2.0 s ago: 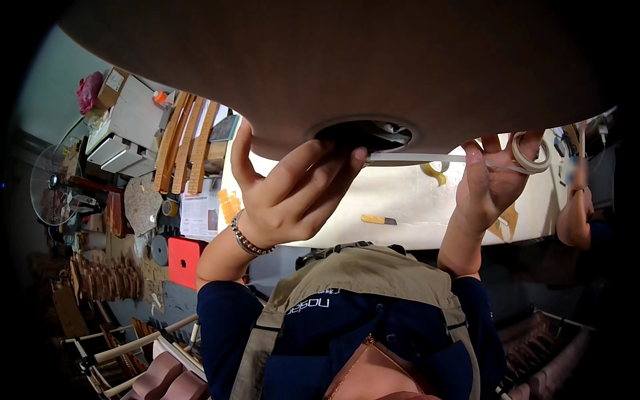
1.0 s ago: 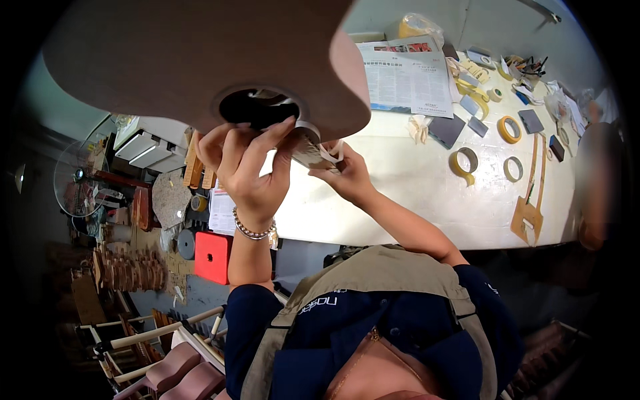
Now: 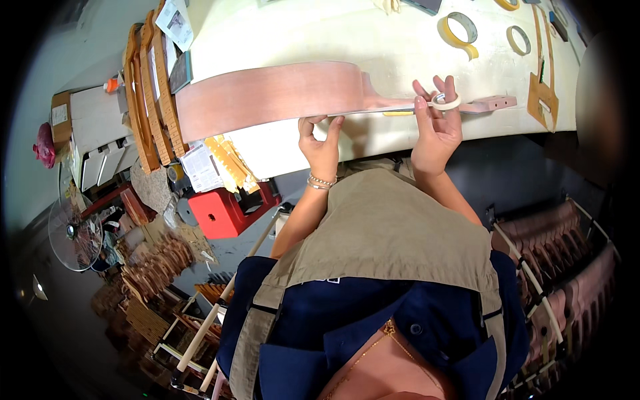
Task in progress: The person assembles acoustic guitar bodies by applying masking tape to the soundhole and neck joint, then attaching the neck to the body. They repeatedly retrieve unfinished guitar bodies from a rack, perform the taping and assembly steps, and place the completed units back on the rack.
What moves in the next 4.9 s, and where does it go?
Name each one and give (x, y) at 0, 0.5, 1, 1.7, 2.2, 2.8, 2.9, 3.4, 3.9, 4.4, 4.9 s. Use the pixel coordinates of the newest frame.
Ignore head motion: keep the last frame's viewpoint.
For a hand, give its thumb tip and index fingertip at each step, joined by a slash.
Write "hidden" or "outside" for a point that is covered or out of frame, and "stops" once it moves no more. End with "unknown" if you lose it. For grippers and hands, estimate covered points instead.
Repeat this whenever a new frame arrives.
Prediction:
unfinished wooden guitar with taped fretboard: (310, 92) (313, 94) (304, 99) (307, 105) (298, 108) (286, 100) (280, 97) (282, 93) (261, 101) (273, 106) (300, 101)
small roll of narrow white masking tape: (445, 101) (429, 105) (520, 129) (510, 120) (507, 120) (503, 117) (503, 116) (509, 153) (508, 111) stops
left hand: (341, 118)/(326, 119) (325, 131)/(322, 123) (318, 128)/(321, 122) (344, 133)/(354, 109) (376, 134)/(396, 108) (462, 111)/(459, 100) (462, 114)/(455, 110) (451, 112)/(448, 99) (403, 100)/(397, 85) (409, 107)/(406, 87) (255, 115)/(245, 93)
right hand: (414, 103)/(444, 75) (414, 111)/(422, 86) (510, 123)/(521, 115) (497, 114)/(514, 105) (495, 114)/(512, 105) (491, 111)/(508, 102) (491, 110)/(509, 101) (500, 147)/(504, 143) (433, 116)/(441, 79) (437, 107)/(441, 82) (445, 107)/(457, 88)

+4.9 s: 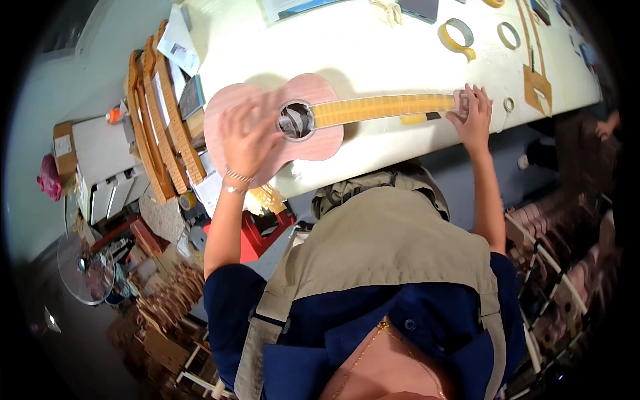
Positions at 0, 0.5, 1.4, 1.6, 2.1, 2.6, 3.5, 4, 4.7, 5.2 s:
unfinished wooden guitar with taped fretboard: (310, 118) (311, 108) outside outside outside outside outside (396, 398) (396, 398) hidden
unfinished wooden guitar with taped fretboard: hidden hidden (414, 387) (414, 387) (414, 387) (414, 387) (414, 387) (412, 390) (498, 263) (327, 110)
left hand: (277, 134)/(266, 113) (227, 137)/(215, 120) (422, 265)/(450, 266) (426, 265)/(453, 265) (422, 260)/(445, 258) (425, 265)/(445, 265) (437, 259)/(456, 257) (432, 247)/(451, 241) (438, 164)/(444, 165) (229, 140)/(236, 131)
right hand: (452, 110)/(462, 91) (418, 107)/(407, 95) outside outside outside outside outside outside (502, 384)/(519, 379) (481, 123)/(459, 112)

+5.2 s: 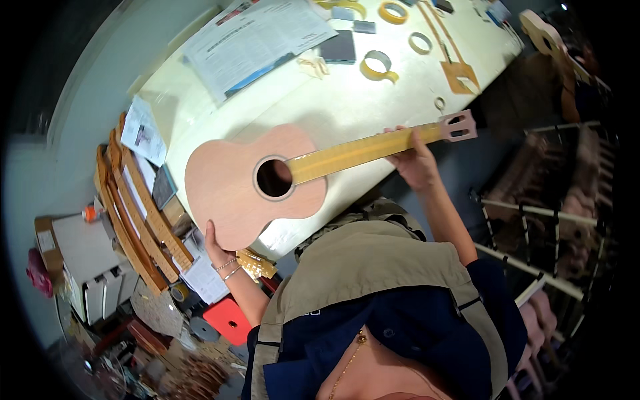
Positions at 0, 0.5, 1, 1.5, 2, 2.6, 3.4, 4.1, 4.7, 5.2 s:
unfinished wooden guitar with taped fretboard: (288, 172) (287, 174) (289, 174) (289, 174) (289, 174) (289, 174) (289, 174) (289, 174) (285, 165) (290, 157)
sheet of newspaper: (258, 45) (258, 45) (259, 35) (252, 41) (241, 31) (285, 123) (268, 180) (278, 170) (268, 163) (275, 163)
left hand: (210, 222)/(213, 213) (269, 101)/(263, 89) (284, 63)/(280, 55) (285, 53)/(280, 61) (234, 45)/(227, 52) (315, 177)/(292, 162) (265, 181)/(232, 154) (283, 176)/(252, 136) (300, 178)/(282, 176) (299, 181)/(295, 178)
right hand: (418, 130)/(398, 130) (374, 126)/(365, 143) (377, 115)/(371, 127) (375, 113)/(370, 123) (298, 81)/(295, 65) (312, 115)/(308, 105) (329, 114)/(329, 109) (328, 120)/(330, 119) (327, 118)/(329, 118) (355, 121)/(356, 118)

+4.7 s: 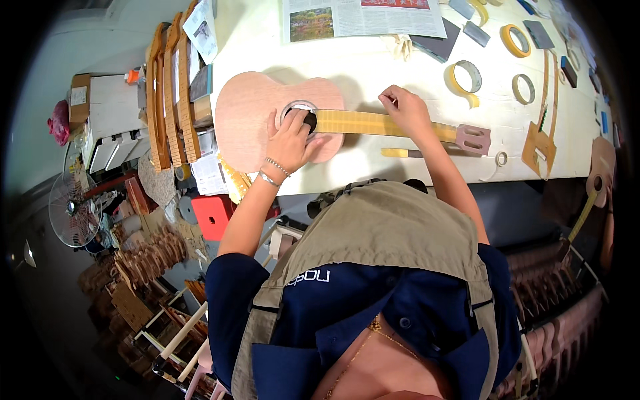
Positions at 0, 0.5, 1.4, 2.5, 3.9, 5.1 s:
unfinished wooden guitar with taped fretboard: (316, 120) (319, 118) (383, 106) (433, 127) (432, 129) (440, 131)
small roll of narrow white masking tape: (501, 159) (501, 159) (509, 195) (463, 203) (538, 204) (528, 196)
left hand: (321, 140)/(308, 128) (317, 145)/(314, 139) (298, 104)/(300, 98) (377, 170)/(376, 169) (285, 126)/(290, 118) (375, 144)/(386, 139)
right hand: (382, 99)/(386, 98) (403, 120)/(406, 119) (514, 201)/(508, 195) (446, 200)/(482, 181) (527, 191)/(547, 191) (516, 183)/(539, 187)

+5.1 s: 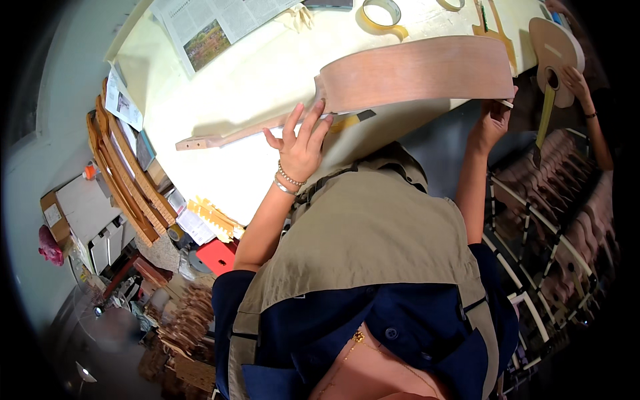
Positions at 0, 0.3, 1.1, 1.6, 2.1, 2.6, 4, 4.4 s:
unfinished wooden guitar with taped fretboard: (375, 80) (373, 77) outside (59, 218) (65, 199) (57, 207) (81, 234) (235, 137)
small roll of narrow white masking tape: (505, 103) (483, 101) (590, 90) outside (515, 7) hidden (209, 179) (321, 113)
sheet of newspaper: hidden hidden (281, 86) (128, 226) (142, 201) (131, 201) hidden hidden
left hand: (318, 127)/(326, 117) (340, 121)/(344, 115) unknown
right hand: (485, 94)/(511, 88) (465, 92)/(486, 84) unknown

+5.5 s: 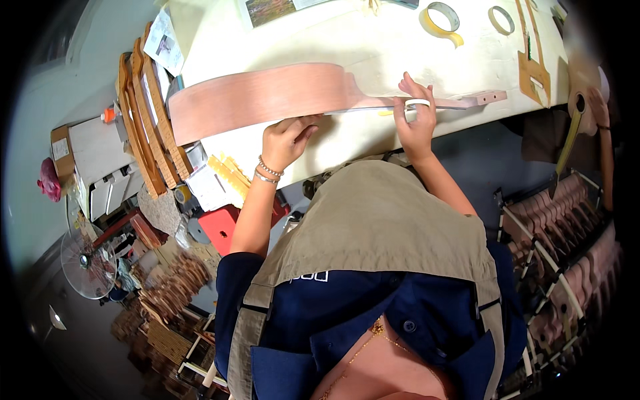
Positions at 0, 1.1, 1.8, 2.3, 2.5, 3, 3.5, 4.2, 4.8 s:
unfinished wooden guitar with taped fretboard: (300, 92) (311, 97) (313, 97) (314, 92) (316, 88) (301, 96) (278, 109) (281, 105) (307, 112)
small roll of narrow white masking tape: (417, 104) (500, 115) (497, 116) (495, 114) (490, 128) (511, 106) (505, 97) (505, 97) hidden
sheet of newspaper: hidden hidden hidden hidden hidden hidden (266, 112) (265, 112) (291, 119)
left hand: (312, 127)/(312, 121) (336, 135)/(343, 109) (413, 130)/(442, 105) (455, 112)/(447, 111) (455, 111)/(449, 111) (410, 115)/(410, 94) (429, 113)/(427, 92) (269, 118)/(262, 101) (215, 134)/(208, 117)
right hand: (399, 100)/(406, 76) (488, 110)/(501, 98) (485, 110)/(496, 98) (481, 107)/(494, 97) (476, 119)/(490, 114) (502, 111)/(508, 108) (426, 104)/(432, 75) (437, 105)/(440, 78) (437, 113)/(422, 94)

